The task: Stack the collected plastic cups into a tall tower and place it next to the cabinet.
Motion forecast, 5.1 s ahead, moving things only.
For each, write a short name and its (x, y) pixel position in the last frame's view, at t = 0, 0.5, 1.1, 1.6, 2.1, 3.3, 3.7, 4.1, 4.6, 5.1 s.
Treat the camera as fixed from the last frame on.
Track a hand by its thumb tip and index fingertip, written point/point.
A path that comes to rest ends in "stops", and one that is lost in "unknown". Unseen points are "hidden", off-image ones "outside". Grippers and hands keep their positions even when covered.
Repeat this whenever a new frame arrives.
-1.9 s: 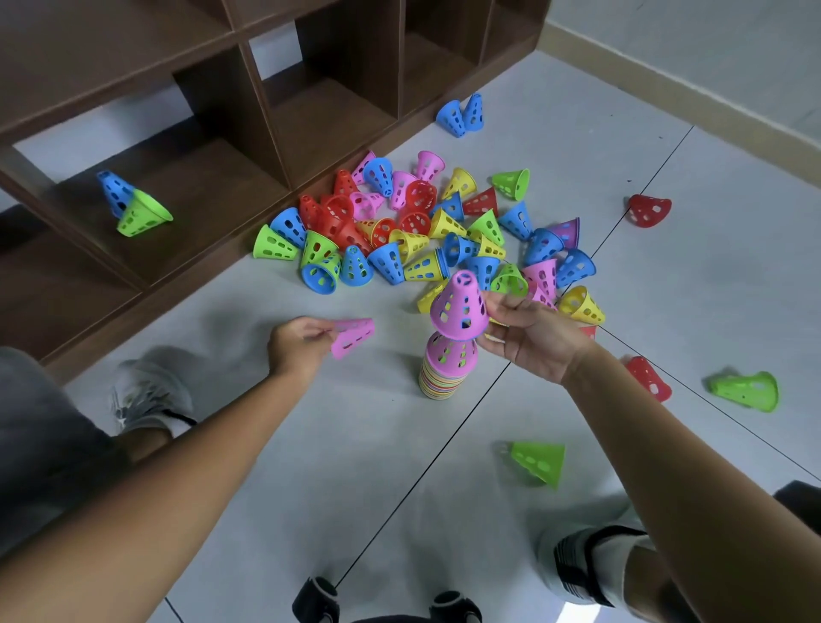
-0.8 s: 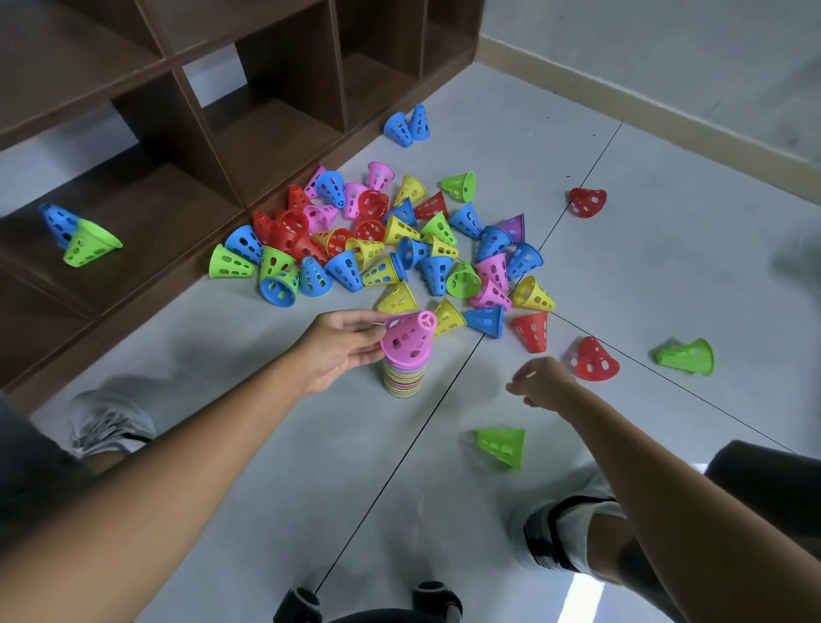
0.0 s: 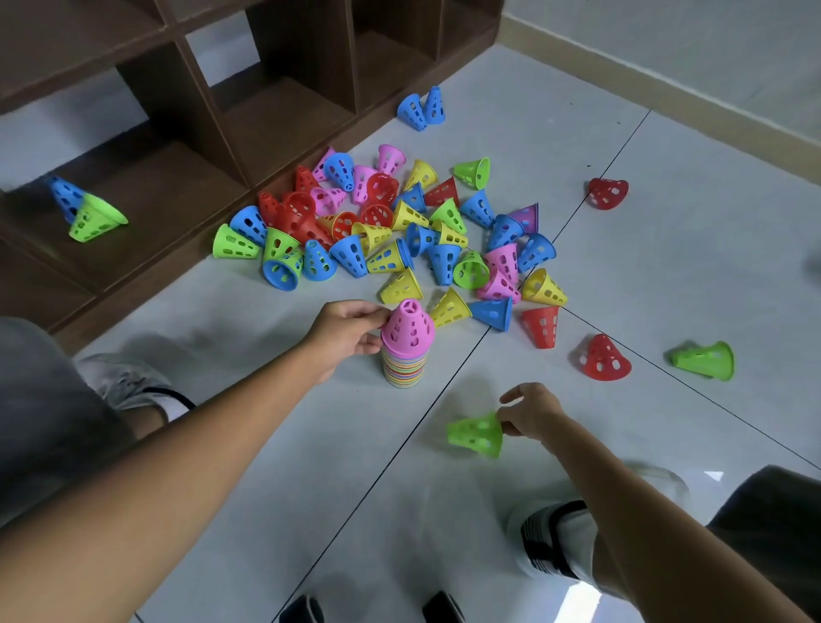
green perforated cup: (477, 434) (459, 286) (410, 322) (404, 327) (404, 330) (404, 330) (404, 330) hidden hidden hidden
green cup with blue cup nested inside: (282, 267) (282, 267) (279, 259) (290, 264) (288, 263) (396, 228) (416, 286) (410, 327) hidden hidden
yellow cup with blue cup nested inside: (390, 257) (390, 257) (390, 257) (390, 257) (390, 257) hidden (415, 223) (421, 223) (409, 319) (409, 334)
left hand: (387, 314)/(392, 315) (383, 304)/(382, 307) (314, 281)/(306, 270) (307, 280)/(294, 256) (291, 269)/(289, 260) (355, 213)/(365, 209) (381, 275)/(394, 269) (385, 312)/(394, 306) (368, 292)/(369, 285) (328, 265)/(313, 235)
right hand: (503, 415)/(504, 406) (488, 287)/(482, 277) (438, 311)/(434, 300) (430, 308)/(429, 297) (420, 282)/(420, 280) (424, 237)/(415, 227) (439, 215)/(435, 209) (444, 209)/(429, 201) (429, 295)/(418, 287) (432, 303)/(426, 291)

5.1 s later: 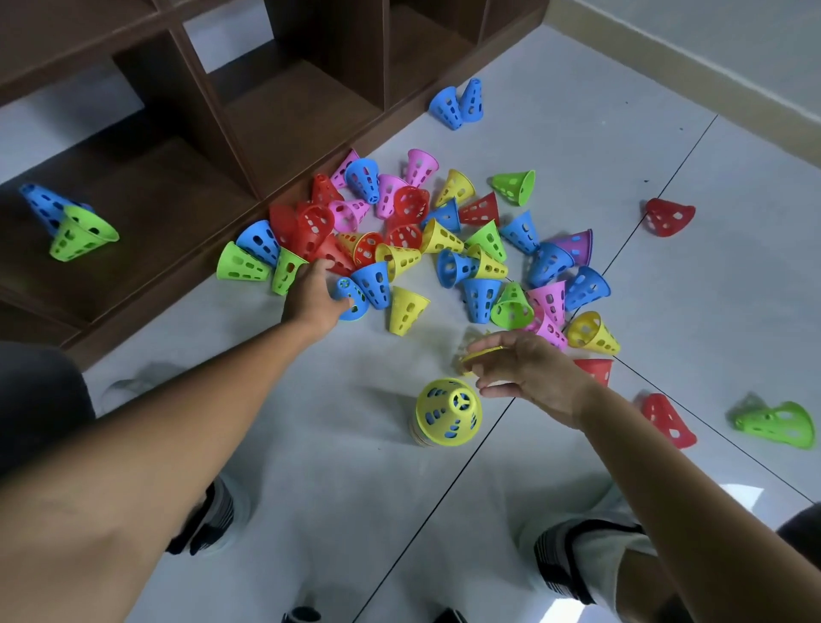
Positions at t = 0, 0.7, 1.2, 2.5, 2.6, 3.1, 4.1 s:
blue perforated cup: (350, 298) (351, 300) (356, 310) (452, 412) (450, 414) hidden hidden
yellow perforated cup: (481, 357) (481, 355) (475, 356) (503, 351) (486, 371) (451, 400) (446, 416)
yellow perforated cup: (407, 310) (407, 310) (407, 310) (407, 310) (407, 310) (407, 310) (421, 358)
left hand: (349, 303)/(333, 266) (359, 317)/(340, 292) (366, 323)/(354, 309) (454, 438)/(464, 379) (445, 438)/(450, 374) (400, 347)/(395, 337) (415, 339)/(411, 336)
right hand: (478, 375)/(470, 356) (484, 365)/(486, 347) (493, 348)/(486, 345) (531, 349)/(498, 341) (519, 365)/(492, 359) (486, 396)/(476, 391) (539, 374)/(540, 367)

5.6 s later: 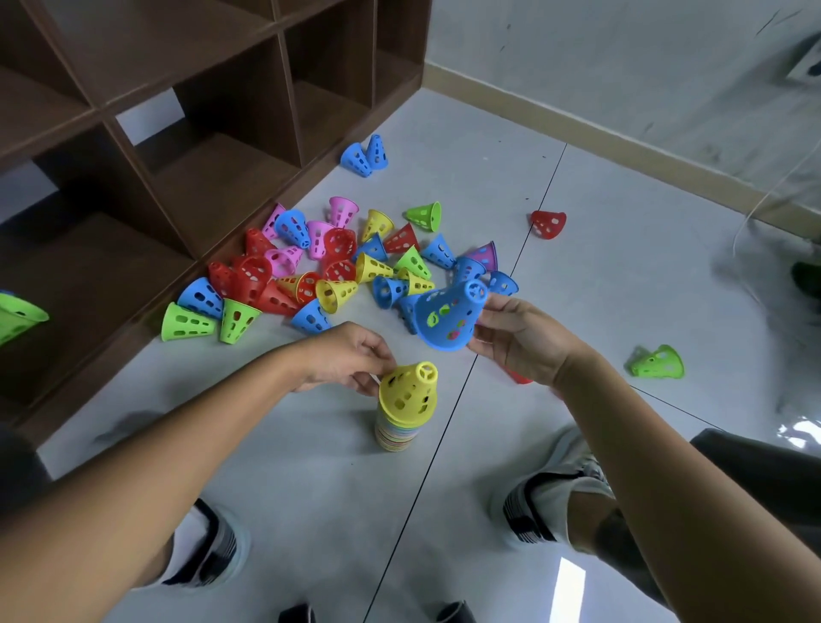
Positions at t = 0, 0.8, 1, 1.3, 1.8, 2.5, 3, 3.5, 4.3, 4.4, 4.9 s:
blue perforated cup: (449, 315) (408, 399) (408, 399) (408, 399) (408, 399) (408, 399) (408, 399) hidden hidden hidden hidden
blue perforated cup: (310, 317) (310, 317) (310, 317) (323, 322) (354, 326) (409, 325) (416, 327) (408, 400) hidden hidden hidden
green perforated cup: (442, 312) (442, 312) (442, 312) (442, 312) (439, 308) (443, 300) (452, 265) (428, 349) (408, 397) stops
left hand: (395, 368)/(393, 369) (300, 326)/(292, 308) (301, 332)/(292, 313) (308, 333)/(306, 330) (335, 326)/(333, 326) (387, 301)/(390, 310) (398, 308)/(406, 321) (387, 368)/(390, 371) (257, 325)/(253, 302) (252, 321)/(244, 294) (225, 333)/(226, 318)
right hand: (473, 315)/(454, 301) (437, 365)/(423, 361) (434, 343)/(427, 332) (435, 330)/(444, 309) (436, 317)/(446, 304) (467, 299)/(462, 296) (476, 267)/(460, 256) (448, 325)/(423, 316) (418, 356)/(401, 348) (410, 348)/(398, 339) (421, 317)/(427, 289)

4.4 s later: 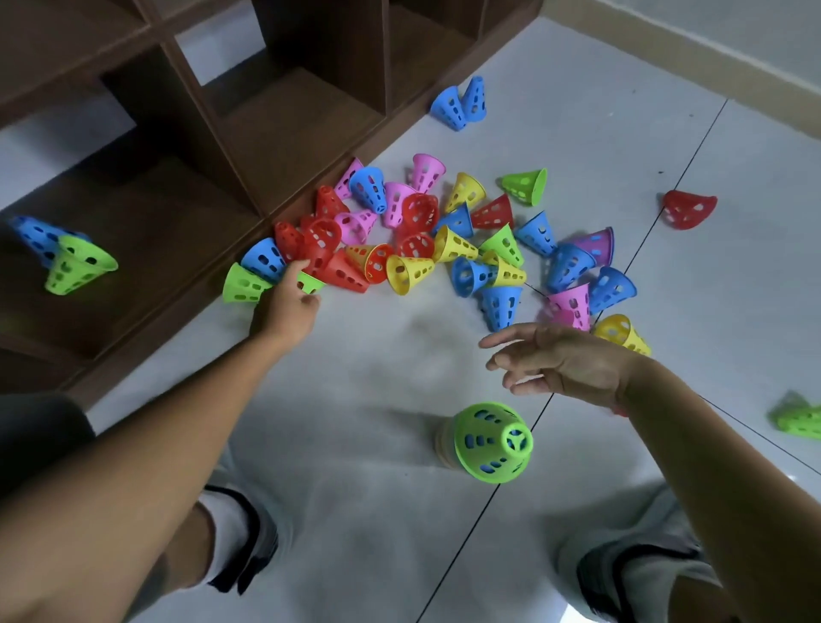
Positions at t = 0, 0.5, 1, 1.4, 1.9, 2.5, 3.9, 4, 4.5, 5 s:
tower of nested multicolored cups: (476, 443) (476, 443) (476, 443) (476, 443) (476, 443) (476, 443) (347, 409) (325, 401) (251, 371) (251, 374)
green perforated cup: (308, 284) (299, 296) (297, 328) (388, 324) (522, 382) (519, 472) hidden hidden hidden hidden
blue perforated cup: (500, 307) (500, 307) (496, 316) (485, 319) (534, 285) (543, 426) (328, 387) (300, 377) (211, 345) (210, 353)
left hand: (315, 297)/(309, 265) (286, 305)/(288, 288) (291, 317)/(282, 315) (355, 305)/(355, 308) (466, 341)/(469, 341) (464, 427)/(465, 438) (330, 412)/(309, 374) (300, 404)/(280, 368) (185, 359)/(184, 336) (126, 299)/(110, 285)
right hand: (500, 369)/(483, 352) (510, 318)/(520, 283) (511, 300)/(505, 293) (510, 313)/(503, 307) (567, 279)/(556, 288) (579, 398)/(570, 407) (359, 365)/(337, 395) (330, 356)/(310, 385) (242, 324)/(237, 346) (236, 279)/(241, 280)

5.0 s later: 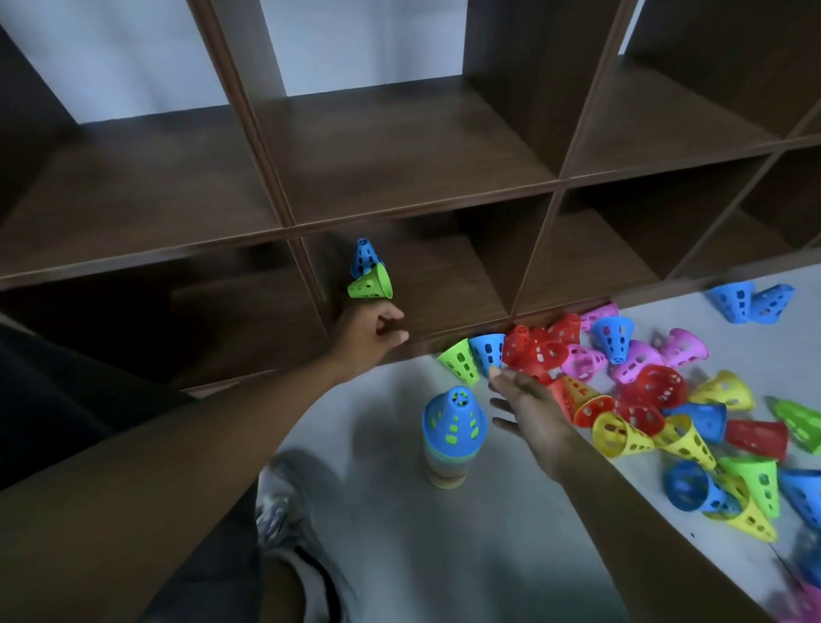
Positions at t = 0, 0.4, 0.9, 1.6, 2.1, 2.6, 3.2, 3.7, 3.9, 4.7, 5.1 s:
blue perforated cup: (488, 352) (488, 352) (482, 354) (494, 357) (514, 334) (475, 379) (462, 445) hidden hidden hidden hidden
blue perforated cup: (366, 257) (365, 253) (368, 256) (376, 269) (417, 294) (441, 271) (471, 388) (451, 421) (451, 421) hidden hidden
green perforated cup: (371, 284) (381, 282) (379, 277) (387, 296) (413, 325) (406, 320) (424, 416) (388, 398) (381, 403) (464, 412) (455, 416)
left hand: (406, 336)/(401, 320) (399, 301)/(382, 255) (400, 294)/(383, 254) (400, 289)/(386, 268) (427, 307)/(428, 288) (429, 276)/(447, 258) (478, 418)/(487, 408) (455, 359)/(428, 360) (433, 361)/(415, 352) (474, 452)/(491, 387) (484, 343)/(471, 343)
right hand: (492, 369)/(491, 370) (469, 357)/(483, 335) (468, 362)/(477, 330) (517, 352)/(510, 355) (544, 338)/(529, 333) (507, 387)/(490, 378) (509, 411)/(499, 408) (519, 380)/(509, 374) (491, 397)/(485, 393) (505, 423)/(488, 432) (537, 420)/(531, 415)

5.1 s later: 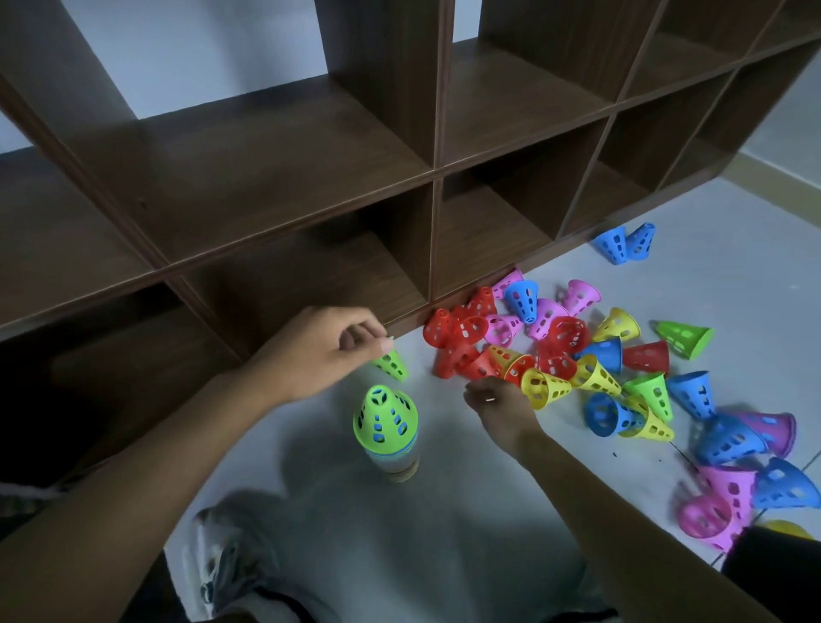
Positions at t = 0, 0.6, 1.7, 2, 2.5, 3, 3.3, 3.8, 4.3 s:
tower of nested multicolored cups: (391, 443) (391, 443) (391, 443) (391, 443) (391, 443) (393, 442) (424, 446) (508, 472) (609, 526)
green perforated cup: (390, 364) (387, 359) (352, 286) (320, 251) (380, 378) (389, 409) (439, 416) (535, 447) (635, 501)
red perforated cup: (481, 367) (472, 363) (443, 316) (382, 344) (387, 422) hidden hidden hidden hidden
left hand: (392, 342)/(384, 344) (384, 386)/(378, 362) (324, 296)/(323, 275) (278, 278)/(288, 251) (341, 391)/(350, 370) (362, 407)/(380, 405) (410, 413)/(429, 406) (502, 449)/(517, 439) (604, 498)/(618, 487)
right hand: (469, 395)/(463, 392) (486, 372)/(480, 339) (477, 319)/(465, 343) (422, 348)/(412, 374) (422, 404)/(416, 427) (424, 412)/(416, 411) (469, 424)/(439, 423) (572, 452)/(526, 453) (694, 520)/(640, 501)

